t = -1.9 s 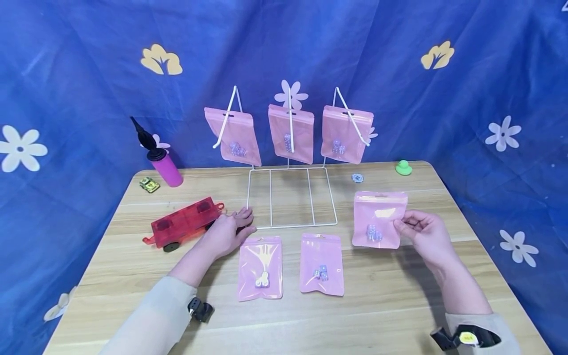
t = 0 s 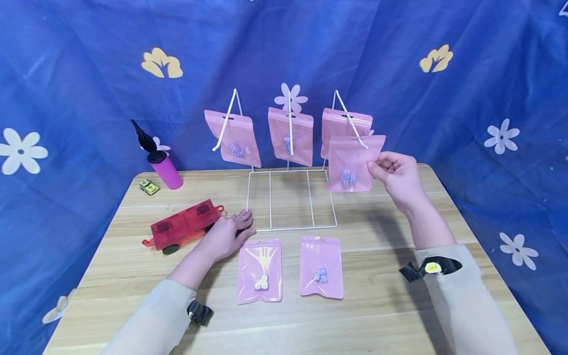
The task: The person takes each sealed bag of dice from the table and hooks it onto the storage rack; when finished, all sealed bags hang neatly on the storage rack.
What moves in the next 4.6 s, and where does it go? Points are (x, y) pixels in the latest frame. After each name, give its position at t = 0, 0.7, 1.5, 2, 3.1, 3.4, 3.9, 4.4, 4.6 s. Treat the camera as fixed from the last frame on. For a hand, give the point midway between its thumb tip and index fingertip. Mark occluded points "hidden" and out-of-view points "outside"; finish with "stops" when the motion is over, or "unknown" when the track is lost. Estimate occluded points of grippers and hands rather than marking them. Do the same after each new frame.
pink sealed bag of dice: (353, 164) (347, 152) (348, 148) stops
pink sealed bag of dice: (321, 266) (321, 266) (321, 266) (321, 266) (321, 266) (320, 268) (321, 262) (319, 245) (320, 235)
right hand: (353, 164) (348, 156) (360, 172) (352, 216) (326, 263) (324, 263) (322, 258) (324, 245) (325, 235)

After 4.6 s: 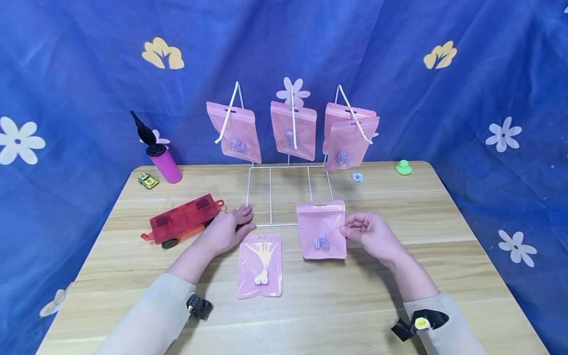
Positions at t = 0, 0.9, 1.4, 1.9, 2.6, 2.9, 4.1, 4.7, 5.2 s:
pink sealed bag of dice: (321, 231) (310, 190) (298, 180) (292, 173) (290, 159) (290, 156) stops
right hand: (326, 231) (317, 190) (306, 180) (301, 174) (297, 160) (296, 158) (313, 176) (310, 210) (290, 237)

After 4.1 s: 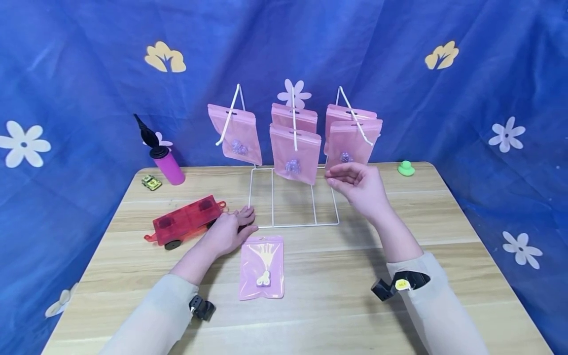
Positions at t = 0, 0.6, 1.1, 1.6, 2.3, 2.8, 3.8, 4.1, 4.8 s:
pink sealed bag of dice: (262, 267) (262, 267) (262, 267) (262, 267) (261, 268) (262, 268) (266, 260) (273, 238) (282, 191)
right hand: (314, 177) (312, 211) (291, 238) (278, 252) (265, 263) (264, 261) (267, 258) (275, 240) (286, 197)

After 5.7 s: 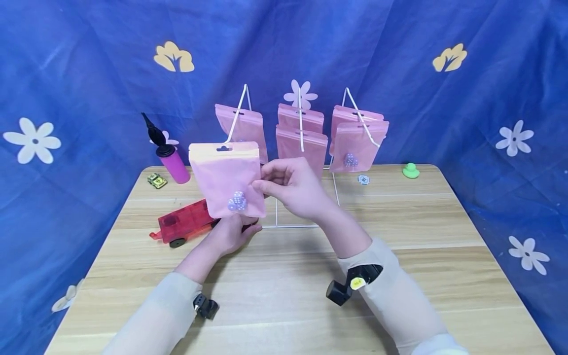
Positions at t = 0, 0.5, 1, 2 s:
pink sealed bag of dice: (228, 180) (230, 173) (236, 160) (235, 145)
right hand: (239, 185) (235, 177) (241, 165) unknown

